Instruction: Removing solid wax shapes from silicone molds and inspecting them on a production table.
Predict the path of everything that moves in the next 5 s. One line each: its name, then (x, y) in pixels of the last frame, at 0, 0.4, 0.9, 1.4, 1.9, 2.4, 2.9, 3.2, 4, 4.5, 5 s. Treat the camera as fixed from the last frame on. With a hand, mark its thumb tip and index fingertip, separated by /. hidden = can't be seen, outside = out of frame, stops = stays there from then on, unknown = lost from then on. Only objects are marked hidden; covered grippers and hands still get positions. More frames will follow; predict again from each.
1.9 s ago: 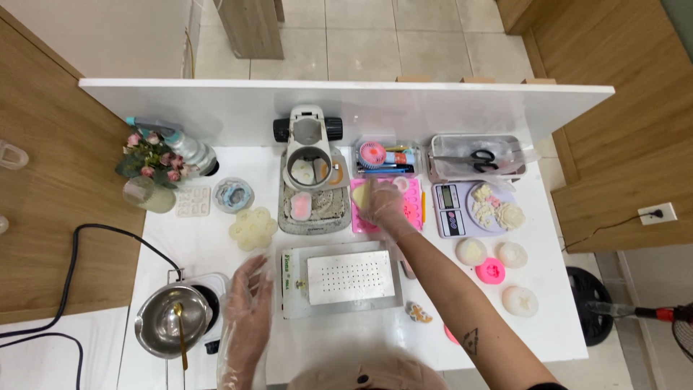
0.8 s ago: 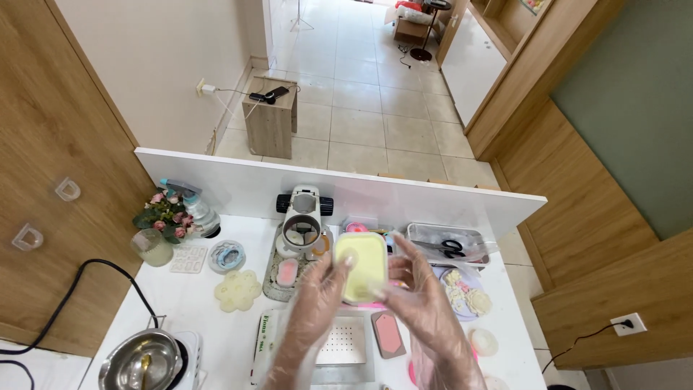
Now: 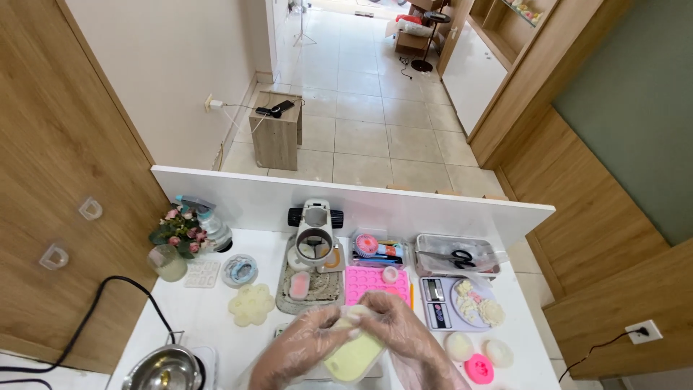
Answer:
pale yellow rectangular wax tablet: (353, 349) (342, 276) (385, 315) (435, 336) outside outside (411, 353) (379, 360) outside outside outside
translucent rectangular silicone mold: (353, 350) (341, 278) (385, 316) (435, 337) outside outside (410, 355) (379, 361) outside outside outside
left hand: (355, 336)/(360, 327) (336, 299)/(338, 278) (374, 299)/(372, 295) (423, 320)/(417, 327) (432, 363)/(435, 388) (430, 373)/outside (398, 337)/(407, 336) (353, 337)/(372, 336) (334, 381)/(354, 367) (322, 388)/(341, 369) (339, 387)/outside
right hand: (355, 317)/(357, 317) (361, 272)/(363, 266) (398, 309)/(398, 312) (457, 338)/(451, 333) outside outside (451, 353)/(437, 336) (413, 350)/(391, 352) outside outside outside

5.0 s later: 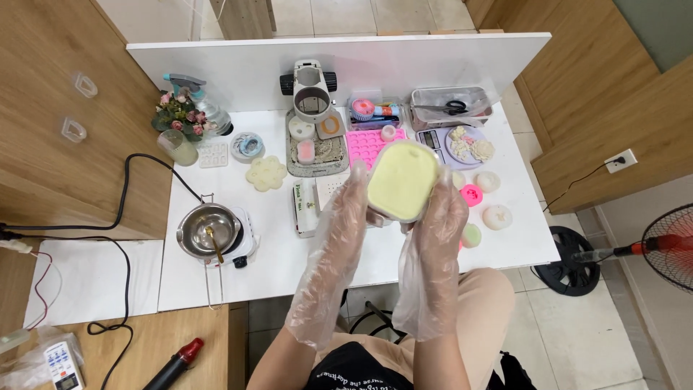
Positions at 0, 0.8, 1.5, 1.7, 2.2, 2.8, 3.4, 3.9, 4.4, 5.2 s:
pale yellow rectangular wax tablet: (403, 180) (404, 206) (401, 206) (400, 207) (400, 207) (407, 188) (401, 183) (396, 180) (403, 189) (387, 196)
translucent rectangular silicone mold: (403, 182) (404, 207) (401, 208) (401, 209) (400, 209) (407, 190) (401, 185) (395, 184) (402, 194) (386, 199)
left hand: (361, 175)/(382, 188) (374, 168)/(389, 174) (361, 167)/(379, 174) (362, 167)/(377, 170) (361, 170)/(381, 180) (360, 172)/(387, 180) (348, 175)/(380, 181) (349, 176)/(378, 182) (363, 183)/(381, 184) (356, 171)/(375, 159)
right hand: (440, 181)/(409, 194) (453, 178)/(431, 198) (449, 177)/(427, 183) (447, 178)/(432, 180) (433, 194)/(430, 172) (438, 193)/(444, 176) (440, 184)/(419, 185) (432, 186)/(411, 184) (430, 191)/(409, 184) (421, 188)/(405, 192)

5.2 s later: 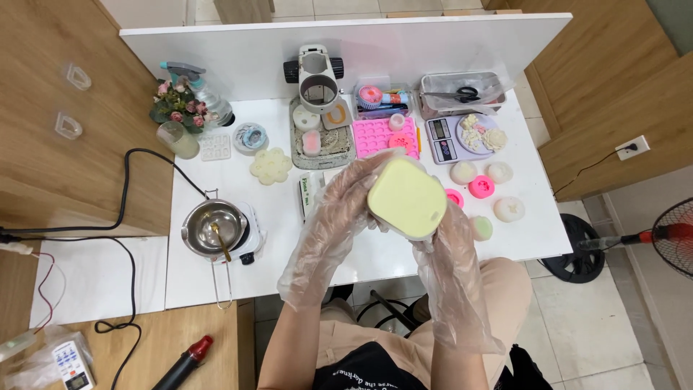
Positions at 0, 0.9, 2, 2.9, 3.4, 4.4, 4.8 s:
pale yellow rectangular wax tablet: (407, 197) (414, 187) (425, 184) (401, 184) (426, 178) (426, 192) (425, 191)
translucent rectangular silicone mold: (406, 200) (414, 191) (425, 190) (397, 188) (413, 182) (407, 185) (405, 184)
left hand: (376, 173)/(394, 157) (392, 195)/(382, 173) (390, 180)/(409, 169) (384, 181)/(387, 181) (403, 197)/(406, 168) (405, 188)/(412, 167) (403, 186)/(409, 172)
right hand: (442, 188)/(424, 192) (450, 170)/(428, 172) (462, 181)/(441, 169) (440, 176)/(436, 182) (417, 186)/(423, 154) (448, 181)/(426, 155) (451, 180)/(425, 158)

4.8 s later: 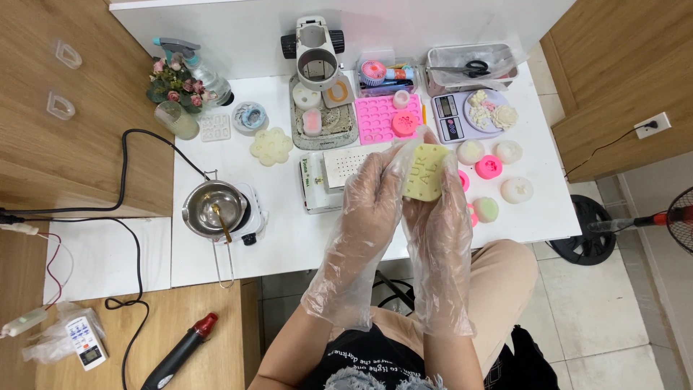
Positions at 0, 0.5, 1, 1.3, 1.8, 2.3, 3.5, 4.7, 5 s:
pale yellow rectangular wax tablet: (424, 172) (426, 172) (429, 171) (430, 172) (426, 172) (422, 175) (395, 155) (381, 160) (381, 168)
translucent rectangular silicone mold: (403, 165) (401, 165) (401, 166) (401, 164) (400, 163) (397, 160) (396, 156) (383, 162) (383, 170)
left hand: (400, 167)/(408, 151) (395, 163)/(403, 166) (392, 162)/(398, 167) (390, 160)/(397, 164) (395, 165)/(403, 157) (393, 162)/(403, 156) (425, 181)/(379, 121) (370, 173)/(350, 139) (372, 176)/(354, 140)
right hand: (453, 160)/(426, 136) (459, 163)/(431, 137) (465, 159)/(432, 135) (467, 157)/(432, 134) (463, 159)/(427, 135) (451, 161)/(431, 134) (462, 169)/(466, 132) (399, 184)/(418, 129) (415, 170)/(420, 139)

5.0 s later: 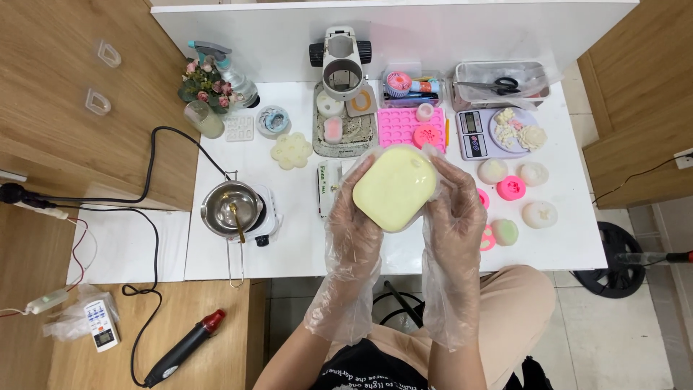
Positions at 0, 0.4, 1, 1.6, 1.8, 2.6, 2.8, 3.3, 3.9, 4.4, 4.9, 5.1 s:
pale yellow rectangular wax tablet: (394, 188) (398, 196) (413, 203) (419, 191) (423, 189) (445, 185) (449, 186) (452, 186) (447, 189) (447, 190) stops
translucent rectangular silicone mold: (396, 191) (400, 195) (413, 199) (419, 191) (423, 189) (445, 185) (449, 186) (452, 186) (445, 187) (445, 189) stops
left hand: (384, 198)/(369, 159) (382, 197)/(369, 165) (397, 173)/(402, 161) (412, 168)/(427, 149) (427, 179)/(429, 150) (437, 158)/(446, 152) (442, 157)/(451, 151) (446, 162)/(452, 152) (436, 168)/(445, 157) (440, 170)/(448, 157) (436, 170)/(442, 160) (430, 167)/(439, 162)
right hand: (429, 192)/(436, 161) (434, 186)/(431, 157) (452, 189)/(443, 167) (442, 181)/(434, 166) (448, 180)/(437, 167) (446, 178)/(459, 159) (449, 179)/(465, 160) (445, 185)/(466, 167) (438, 186)/(463, 162) (441, 187)/(466, 168) (445, 183)/(463, 173) (448, 184)/(464, 176)

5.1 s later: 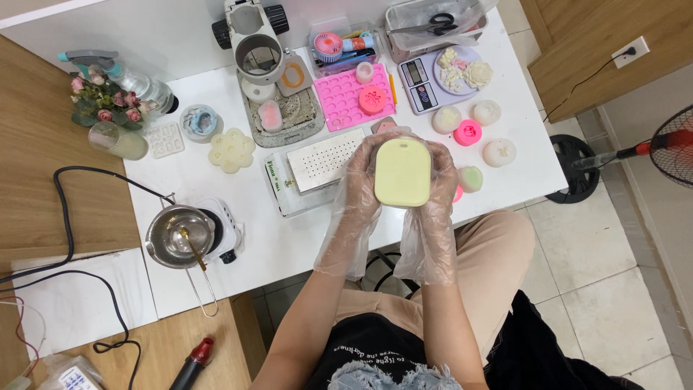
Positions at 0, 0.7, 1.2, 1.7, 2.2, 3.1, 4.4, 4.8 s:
pale yellow rectangular wax tablet: (402, 172) (399, 173) (372, 187) (386, 160) (436, 176) (489, 176) (442, 155) (434, 131)
translucent rectangular silicone mold: (401, 171) (398, 174) (369, 170) (367, 188) (400, 209) (468, 219) (375, 209) (385, 195)
left hand: (382, 148)/(391, 140) (385, 155)/(392, 143) (356, 150)/(359, 138) (351, 154)/(352, 145) (398, 179)/(407, 172) (481, 203)/(482, 189) (375, 196)/(379, 189) (379, 187)/(378, 163)
right hand: (405, 160)/(420, 147) (398, 165)/(414, 149) (381, 178)/(388, 152) (412, 157)/(410, 153) (467, 153)/(448, 145) (489, 184)/(493, 145) (463, 151)/(454, 151) (450, 121)/(442, 125)

